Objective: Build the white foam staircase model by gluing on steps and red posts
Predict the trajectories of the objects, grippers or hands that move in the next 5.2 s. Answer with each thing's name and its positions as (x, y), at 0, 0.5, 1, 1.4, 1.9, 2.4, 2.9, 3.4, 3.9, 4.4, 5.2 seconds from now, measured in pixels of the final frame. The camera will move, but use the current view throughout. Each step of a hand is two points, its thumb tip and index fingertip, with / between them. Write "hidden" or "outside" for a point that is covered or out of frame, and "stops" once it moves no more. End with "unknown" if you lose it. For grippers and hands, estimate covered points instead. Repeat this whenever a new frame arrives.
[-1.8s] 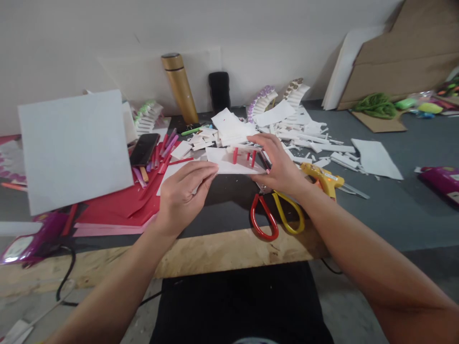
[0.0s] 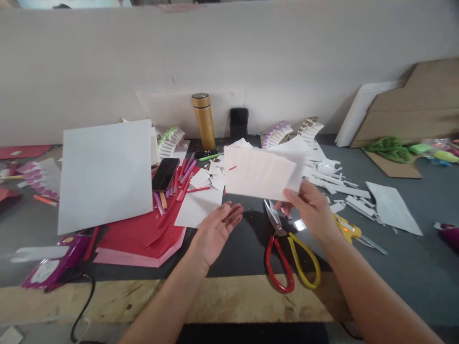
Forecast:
white foam staircase model: (263, 173) (249, 186) (245, 195) (251, 224) (237, 245) (238, 235) stops
yellow hot glue gun: (347, 228) (347, 228) (347, 228) (347, 228) (347, 228) (347, 228) (337, 222) (344, 217) stops
red and yellow scissors: (285, 247) (285, 247) (285, 247) (285, 247) (285, 247) (285, 247) (285, 247) (285, 247) (283, 238) (291, 225) (294, 226)
left hand: (230, 207)/(232, 205) (209, 185)/(212, 179) (208, 187)/(214, 187) (201, 225)/(201, 212) (208, 227)/(219, 218) (205, 223)/(212, 209) (219, 277)/(208, 228) (233, 271)/(213, 224) (236, 268)/(215, 227) (239, 267)/(219, 224) (214, 194)/(215, 189)
right hand: (283, 191)/(281, 190) (286, 192)/(283, 196) (278, 192)/(273, 189) (271, 195)/(269, 194) (253, 208)/(246, 205) (260, 207)/(254, 197) (330, 230)/(345, 243) (340, 225)/(356, 237) (287, 250)/(290, 235) (290, 237)/(290, 223) (246, 271)/(237, 263)

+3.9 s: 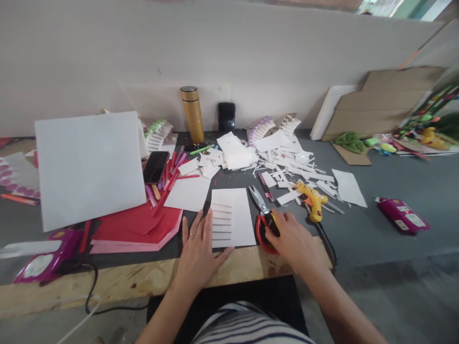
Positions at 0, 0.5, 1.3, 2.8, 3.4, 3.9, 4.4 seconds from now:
red and yellow scissors: (267, 216) (273, 205) (276, 208) stops
left hand: (229, 243)/(210, 210) (231, 242)/(213, 207) (207, 182)/(207, 179) (211, 185)/(213, 181) stops
right hand: (270, 226)/(272, 215) (272, 214)/(273, 204) (238, 244)/(230, 239) (233, 228)/(235, 203) (232, 229)/(237, 200) (238, 237)/(227, 229) (234, 236)/(228, 220)

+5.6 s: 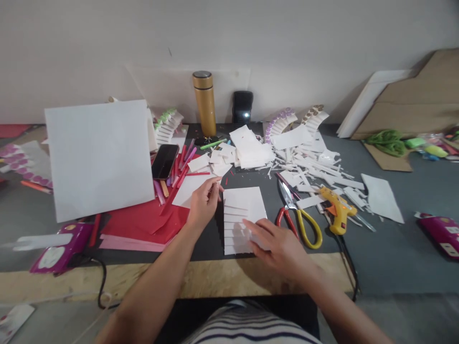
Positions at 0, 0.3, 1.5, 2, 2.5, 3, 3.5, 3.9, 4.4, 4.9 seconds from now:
yellow hot glue gun: (339, 206) (339, 206) (339, 206) (339, 206) (337, 205) (374, 202) (292, 160) (298, 164) (301, 164) (298, 168)
small white foam rectangle: hidden hidden (249, 178) (254, 186) (233, 181) (240, 198) (240, 200) (239, 184) (253, 187) (253, 187)
left hand: (218, 185)/(222, 179) (218, 185)/(223, 179) (218, 181)/(221, 177) (252, 206)/(250, 183) (233, 189)/(234, 174) (240, 206)/(244, 193) (239, 206)/(244, 193) (241, 190)/(240, 178) (219, 161)/(220, 160) (200, 166)/(197, 160)
right hand: (253, 238)/(244, 222) (270, 172)/(265, 165) (261, 175)/(255, 178) (314, 195)/(314, 188) (331, 218)/(343, 229) (349, 229)/(351, 220) (288, 177)/(285, 168) (294, 175)/(292, 170) (302, 174)/(295, 168) (303, 173)/(291, 175)

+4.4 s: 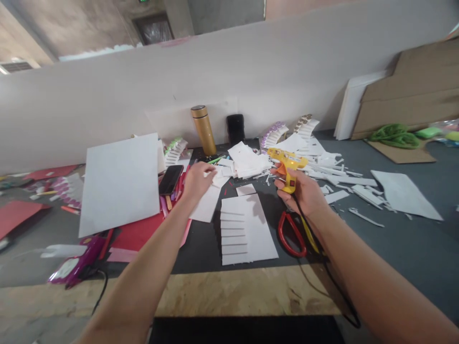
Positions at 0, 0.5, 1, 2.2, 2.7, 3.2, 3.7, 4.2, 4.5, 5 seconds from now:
yellow hot glue gun: (290, 164) (287, 168) (277, 179) (274, 185) (270, 193) stops
white foam step piece: hidden (202, 175) (248, 193) (224, 184) (230, 191) (233, 192) (231, 191) (234, 195) (232, 194) (231, 191)
left hand: (215, 172)/(217, 172) (200, 179)/(198, 175) (253, 200)/(256, 185) (222, 183)/(229, 181) (227, 191)/(235, 188) (229, 193)/(235, 188) (228, 193)/(233, 186) (229, 195)/(237, 194) (227, 193)/(234, 194) (225, 190)/(233, 189)
right hand: (287, 170)/(280, 166) (286, 168)/(278, 173) (258, 192)/(266, 190) (263, 188)/(264, 202) (258, 197)/(262, 214) (257, 199)/(264, 215) stops

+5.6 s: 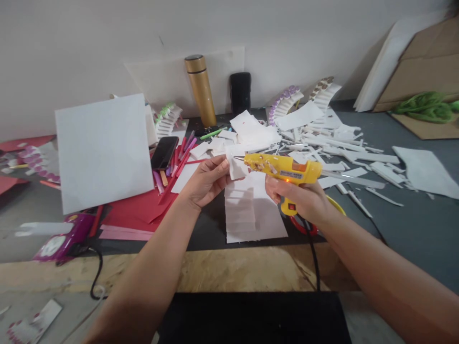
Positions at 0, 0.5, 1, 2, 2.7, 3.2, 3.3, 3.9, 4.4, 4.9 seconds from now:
yellow hot glue gun: (288, 169) (287, 170) (284, 174) (281, 176) (286, 174) (284, 175) (284, 175) (281, 177) (294, 157) (360, 176)
white foam step piece: (237, 161) (236, 161) (230, 156) (225, 150) (231, 157) (230, 157) (229, 156) (226, 151) (217, 146) (222, 148)
left hand: (233, 162)/(237, 158) (231, 162)/(235, 156) (227, 157)/(234, 151) (222, 152)/(224, 147) (229, 160)/(235, 152) (228, 158)/(234, 151) (228, 156)/(233, 149) (223, 153)/(224, 149) (215, 147)/(218, 142) (217, 147)/(226, 143)
right hand: (268, 180)/(280, 198) (266, 181)/(281, 198) (264, 184)/(279, 198) (260, 190)/(279, 203) (266, 185)/(282, 202) (264, 186)/(279, 204) (263, 186)/(279, 204) (259, 190)/(280, 204) (277, 160)/(278, 186) (363, 157)/(350, 173)

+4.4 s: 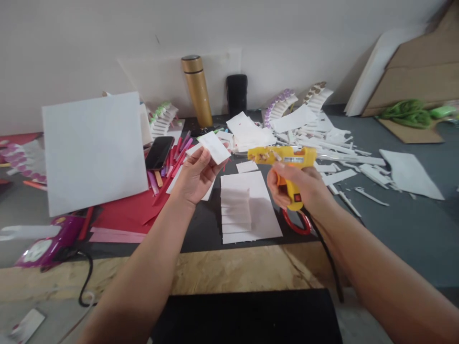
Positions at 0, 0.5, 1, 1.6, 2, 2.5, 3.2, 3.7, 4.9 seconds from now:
yellow hot glue gun: (288, 159) (350, 177) (347, 180) (338, 183) stops
white foam step piece: (214, 147) (219, 149) (225, 155) (242, 160) (240, 168) (237, 176) stops
left hand: (212, 148)/(214, 143) (213, 148)/(222, 144) (217, 154)/(228, 151) (237, 171)/(245, 163) (234, 172)/(240, 158) (221, 168)/(224, 176) (227, 172)/(221, 185) stops
right hand: (272, 162)/(273, 187) (353, 160)/(340, 174) (344, 184)/(342, 194) (252, 169)/(252, 153) (250, 179)/(252, 167) (248, 185)/(250, 175) (248, 187)/(251, 177) (247, 186)/(250, 178) (246, 176)/(261, 187)

